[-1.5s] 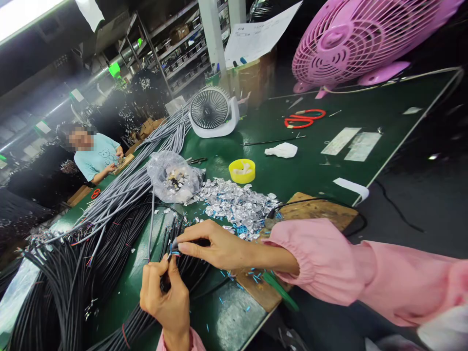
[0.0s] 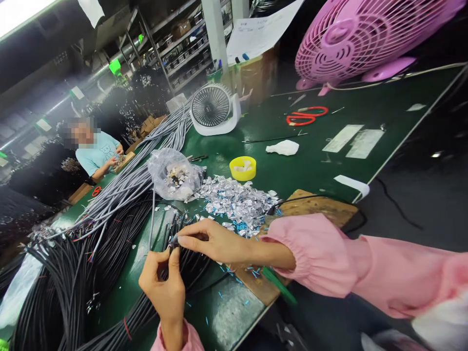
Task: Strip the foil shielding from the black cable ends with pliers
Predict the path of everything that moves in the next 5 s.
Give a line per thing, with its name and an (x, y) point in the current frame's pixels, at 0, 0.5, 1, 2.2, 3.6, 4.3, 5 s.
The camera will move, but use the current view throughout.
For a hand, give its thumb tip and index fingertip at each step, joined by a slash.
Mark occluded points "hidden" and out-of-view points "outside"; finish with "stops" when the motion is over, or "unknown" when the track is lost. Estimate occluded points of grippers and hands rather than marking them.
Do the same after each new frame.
left hand: (173, 248)/(174, 259) (179, 250)/(183, 266) (167, 251)/(171, 263) (171, 254)/(176, 265) (167, 250)/(179, 272) (175, 249)/(183, 264) (170, 257)/(174, 270)
right hand: (173, 241)/(185, 256) (181, 243)/(182, 245) (176, 237)/(169, 228) (176, 239)/(177, 248) (176, 243)/(177, 251) (178, 240)/(186, 246) (178, 248)/(173, 253)

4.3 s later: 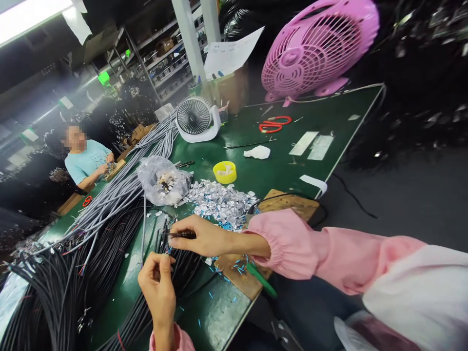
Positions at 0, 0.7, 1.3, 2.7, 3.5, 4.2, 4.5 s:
small dark cutting pliers: (183, 234) (187, 243) (187, 241) (179, 235) (181, 249) (188, 230) (183, 251)
bundle of black cables: (140, 314) (134, 323) (136, 321) (136, 322) (142, 314) (140, 312) (143, 310)
left hand: (164, 253)/(173, 269) (161, 262)/(164, 274) (158, 257)/(165, 266) (173, 261)/(177, 277) (167, 259)/(176, 277) (168, 256)/(172, 271) (165, 256)/(176, 277)
right hand: (167, 244)/(176, 251) (167, 252)/(163, 258) (167, 250)/(164, 254) (168, 256)/(180, 257) (171, 245)/(178, 246) (171, 231)/(176, 235) (178, 249)/(175, 253)

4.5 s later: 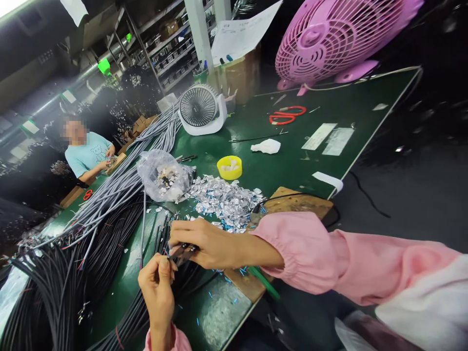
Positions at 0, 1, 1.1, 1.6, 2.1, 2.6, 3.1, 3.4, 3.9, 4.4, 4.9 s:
small dark cutting pliers: (183, 252) (186, 239) (186, 239) (190, 280) (187, 238) (187, 242) (187, 249) (191, 269) (185, 252) (182, 231) (187, 253)
left hand: (163, 257)/(175, 277) (169, 257)/(172, 273) (169, 258)/(173, 274) (165, 253)/(172, 260) (167, 257)/(171, 267) (175, 257)/(182, 268) (183, 265)/(179, 282) (172, 257)/(176, 277) (172, 259)/(175, 276) (166, 259)/(173, 269) (168, 257)/(177, 271)
right hand: (178, 249)/(174, 253) (173, 247)/(173, 252) (172, 247)/(170, 251) (180, 263)/(175, 269) (170, 245)/(175, 253) (177, 248)/(176, 252) (180, 255)/(178, 259) (178, 258)/(182, 267) (178, 252)/(167, 247) (171, 248)/(184, 257) (175, 247)/(172, 251)

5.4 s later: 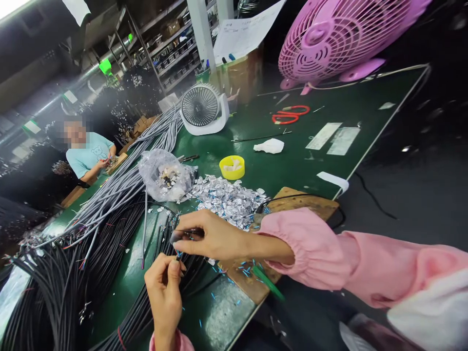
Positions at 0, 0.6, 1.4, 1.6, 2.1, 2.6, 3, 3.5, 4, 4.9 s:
small dark cutting pliers: (189, 234) (191, 256) (189, 247) (188, 247) (191, 248) (192, 246) (192, 234) (188, 250) (191, 253) (188, 249)
bundle of black cables: (142, 312) (139, 317) (132, 324) (131, 323) (132, 323) (134, 323) (136, 320) (139, 318) (137, 321) (134, 327)
left hand: (174, 257)/(186, 273) (177, 260)/(181, 269) (158, 265)/(165, 272) (158, 265)/(165, 272) (160, 266)/(167, 269) (162, 265)/(166, 268) (163, 263)/(169, 269) (173, 257)/(179, 262) (171, 264)/(174, 271) (163, 267)/(167, 270)
right hand: (174, 243)/(178, 246) (178, 248)/(178, 254) (172, 252)/(165, 252) (173, 253)/(168, 256) (173, 253)/(168, 256) (172, 253)/(170, 258) (173, 242)/(162, 239) (183, 253)/(176, 258) (179, 250)/(173, 254) (170, 254)/(165, 256)

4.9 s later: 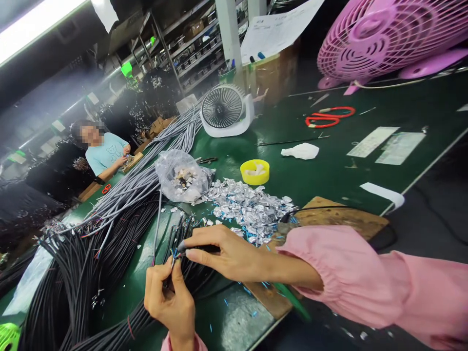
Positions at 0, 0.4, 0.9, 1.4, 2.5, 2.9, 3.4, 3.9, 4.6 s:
left hand: (176, 263)/(180, 266) (179, 264)/(182, 266) (180, 264)/(181, 264) (177, 258)/(178, 259) (173, 262)/(178, 272) (179, 265)/(181, 270) (176, 261)/(184, 268) (183, 259)/(190, 265) (188, 259)/(193, 264)
right hand: (185, 251)/(179, 253) (183, 250)/(184, 259) (183, 250)/(186, 264) (185, 246)/(185, 255) (184, 251)/(181, 254) (183, 251)/(185, 260) (186, 248)/(187, 253) (185, 257)/(192, 255) (195, 248)/(194, 254)

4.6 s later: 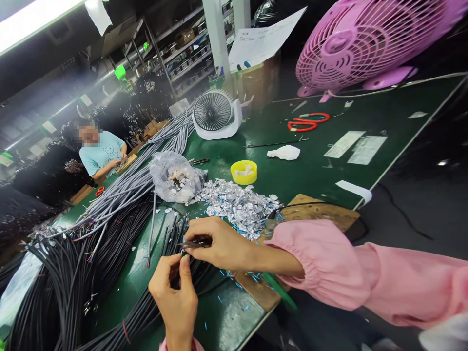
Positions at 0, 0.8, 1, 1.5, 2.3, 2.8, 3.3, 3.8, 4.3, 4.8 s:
small dark cutting pliers: (197, 243) (196, 251) (200, 248) (195, 232) (194, 255) (193, 223) (191, 223) (187, 239) (196, 238) (196, 242)
left hand: (182, 257)/(187, 262) (183, 259)/(190, 264) (183, 261)/(191, 272) (184, 257)/(187, 272) (189, 254)/(190, 266) (188, 256)/(185, 269) (182, 255)/(186, 272) (182, 256)/(187, 271) stops
right hand: (189, 246)/(188, 252) (192, 254)/(197, 259) (185, 257)/(201, 263) (180, 248)/(194, 258) (190, 249)/(196, 256) (178, 238)/(197, 248) (174, 238)/(191, 248) (175, 249)/(188, 252) (183, 246)/(187, 249) (190, 246)/(184, 247)

